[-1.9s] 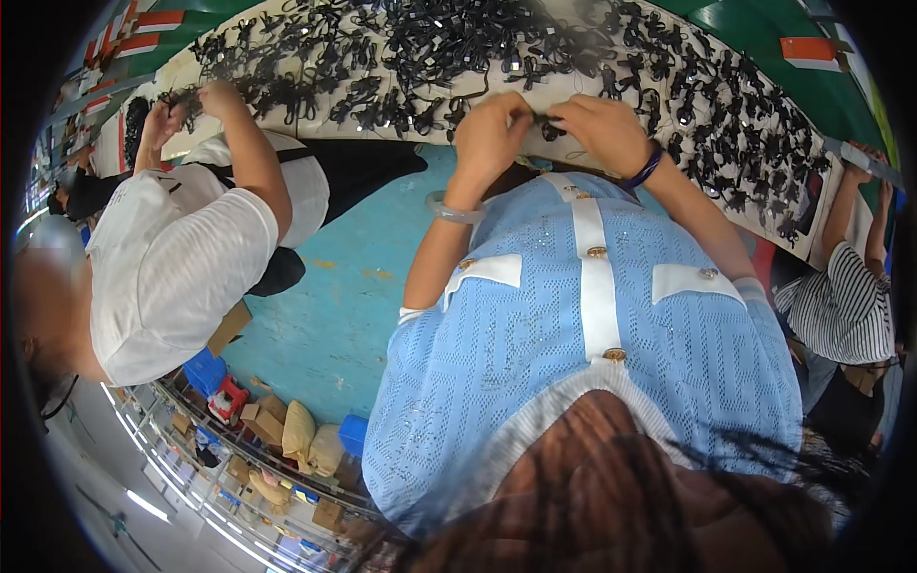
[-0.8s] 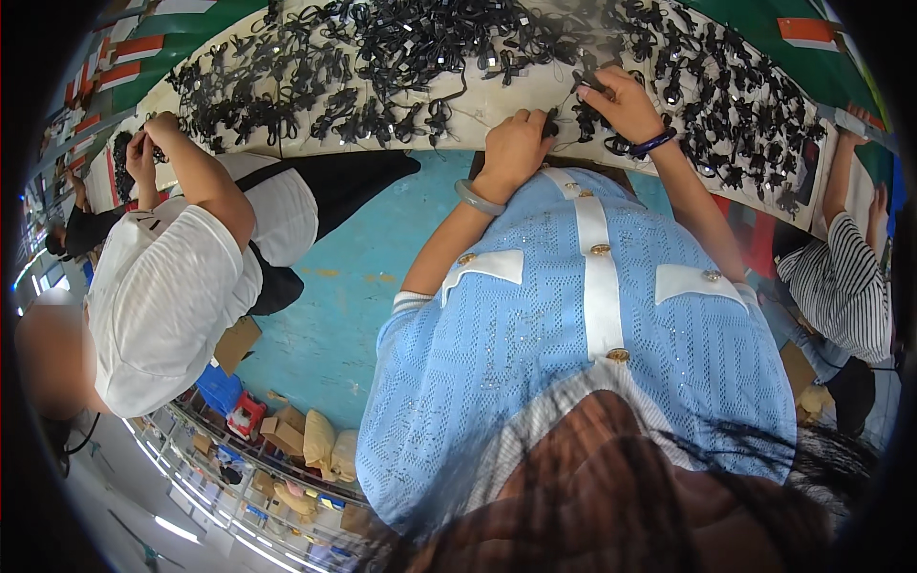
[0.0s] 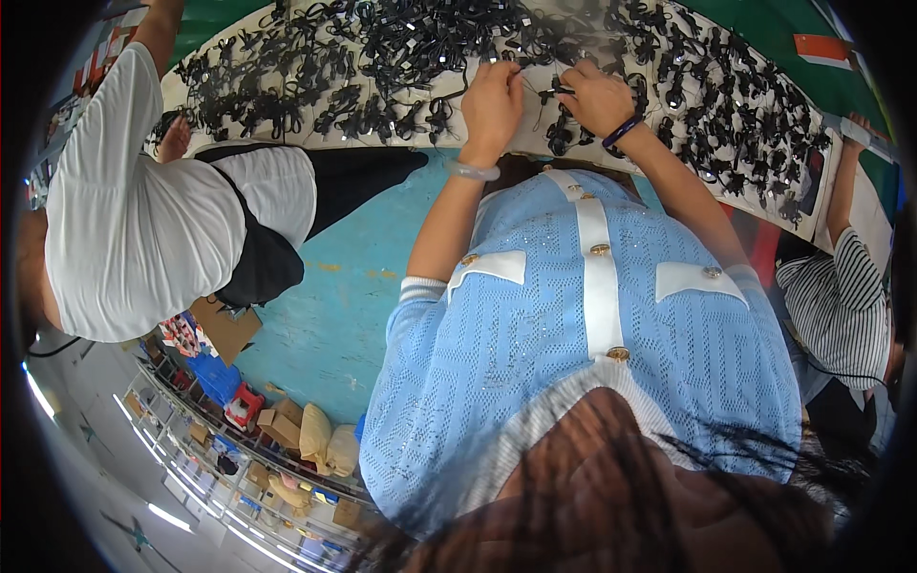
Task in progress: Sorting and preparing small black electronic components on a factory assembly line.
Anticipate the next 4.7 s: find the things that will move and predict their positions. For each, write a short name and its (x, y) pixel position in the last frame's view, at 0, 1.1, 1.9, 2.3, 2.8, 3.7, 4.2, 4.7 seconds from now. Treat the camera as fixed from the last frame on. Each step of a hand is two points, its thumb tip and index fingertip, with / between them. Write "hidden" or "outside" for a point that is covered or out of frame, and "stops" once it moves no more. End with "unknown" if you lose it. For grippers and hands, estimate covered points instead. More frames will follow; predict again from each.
black USB cable: (502, 60) outside (479, 25) (527, 4) (580, 21) (544, 58) (526, 107) (565, 146)
left hand: (522, 77)/(515, 71) outside (477, 67)/(471, 33) (483, 10)/(477, 1) outside (508, 39)/(518, 28) (511, 93)/(506, 87) (543, 142)/(541, 140)
right hand: (564, 98)/(570, 85) (589, 85)/(589, 70) (490, 38)/(499, 33) (609, 1)/outside (583, 55)/(563, 57) (569, 86)/(573, 83) (555, 131)/(553, 123) (562, 124)/(561, 122)

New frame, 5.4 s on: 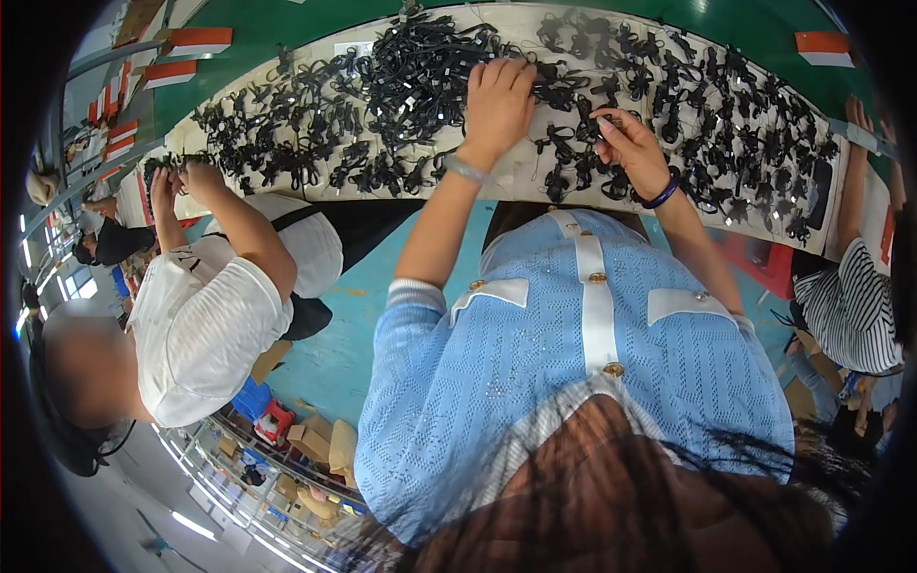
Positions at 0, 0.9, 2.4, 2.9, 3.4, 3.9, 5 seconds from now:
black USB cable: hidden hidden hidden hidden hidden (425, 105) (535, 197)
bunch of black bundled cables: (559, 85) (559, 85) (545, 84) (537, 113) (534, 102) stops
left hand: (531, 100)/(534, 69) (506, 120)/(503, 103) (535, 155)/(539, 144) (468, 128)/(455, 119) (469, 133)/(457, 130) (454, 106)/(446, 106) (539, 199)/(540, 169)
right hand: (602, 124)/(591, 117) (593, 133)/(589, 123) (534, 117)/(531, 106) (542, 123)/(537, 109) (559, 160)/(554, 149) (558, 168)/(555, 160) (505, 211)/(493, 206)

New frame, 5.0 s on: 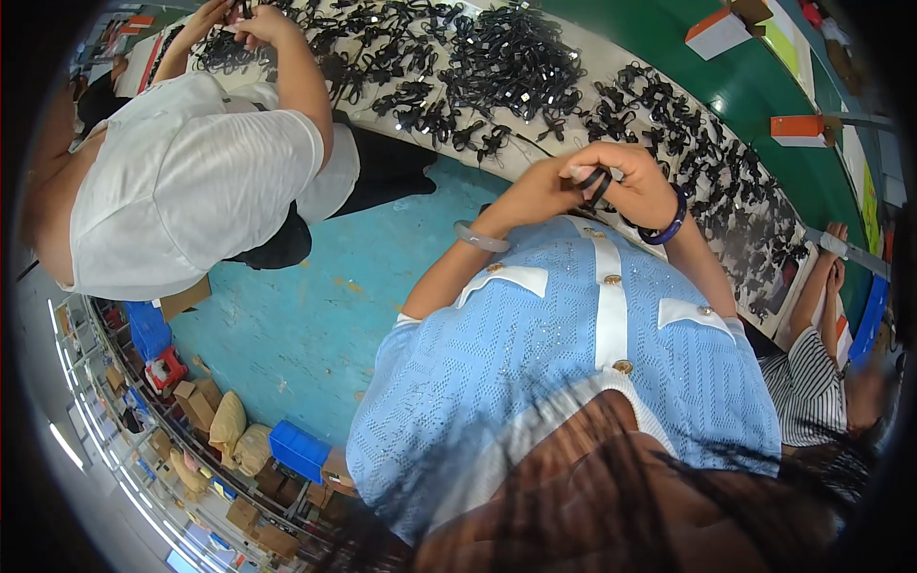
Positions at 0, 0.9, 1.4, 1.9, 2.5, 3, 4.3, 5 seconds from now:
black USB cable: (596, 183) (572, 153) (577, 122) (585, 149) (592, 154) (632, 70) hidden hidden
black USB cable: hidden hidden hidden hidden hidden hidden (545, 58) (600, 52)
left hand: (584, 194)/(594, 168) (538, 131)/(548, 122) (552, 139)/(553, 129) (576, 156)/(574, 151) (580, 161)/(576, 159) (555, 168)/(560, 151) (530, 78)/(524, 71) (611, 95)/(605, 79)
right hand: (586, 175)/(573, 168) (601, 186)/(613, 189) (631, 136)/(628, 137) (589, 160)/(590, 152) (599, 161)/(589, 151) (619, 68)/(613, 66) (558, 51)/(546, 50) unknown

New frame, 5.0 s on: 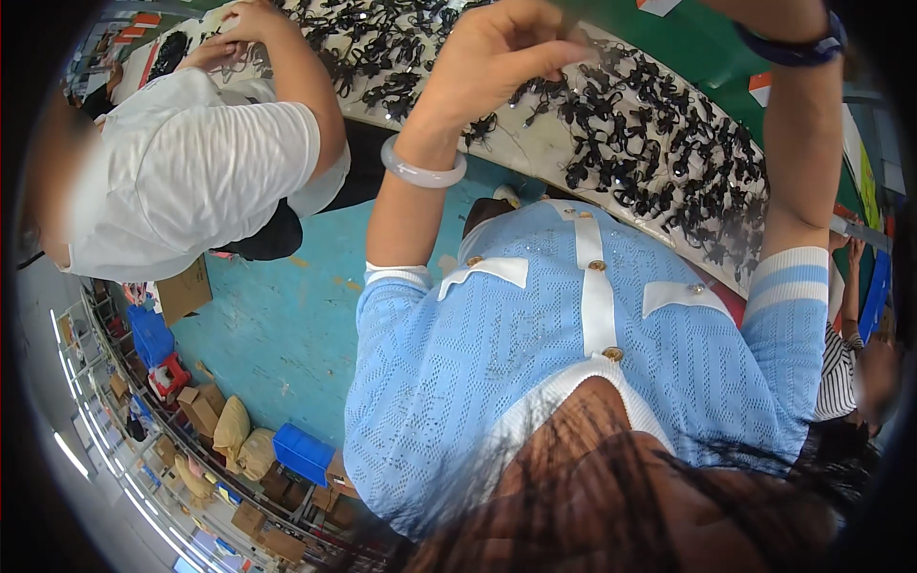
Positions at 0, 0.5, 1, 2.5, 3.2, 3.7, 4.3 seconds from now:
black USB cable: (570, 20) (580, 105) (576, 146) (560, 146) (527, 137) (540, 154) (545, 143)
left hand: (584, 60)/(578, 46) (567, 83)/(573, 73) (555, 120)/(551, 111) (548, 156)/(550, 134) (532, 144)/(525, 135) (543, 160)/(543, 145) (535, 163)/(550, 137)

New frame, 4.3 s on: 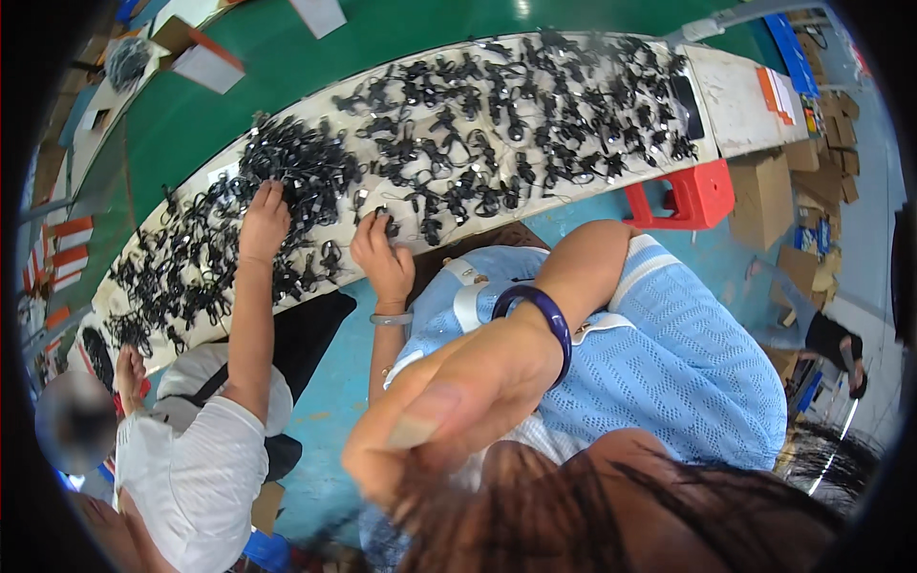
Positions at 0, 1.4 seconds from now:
left hand: (395, 245)/(386, 216) (324, 325)/(314, 312)

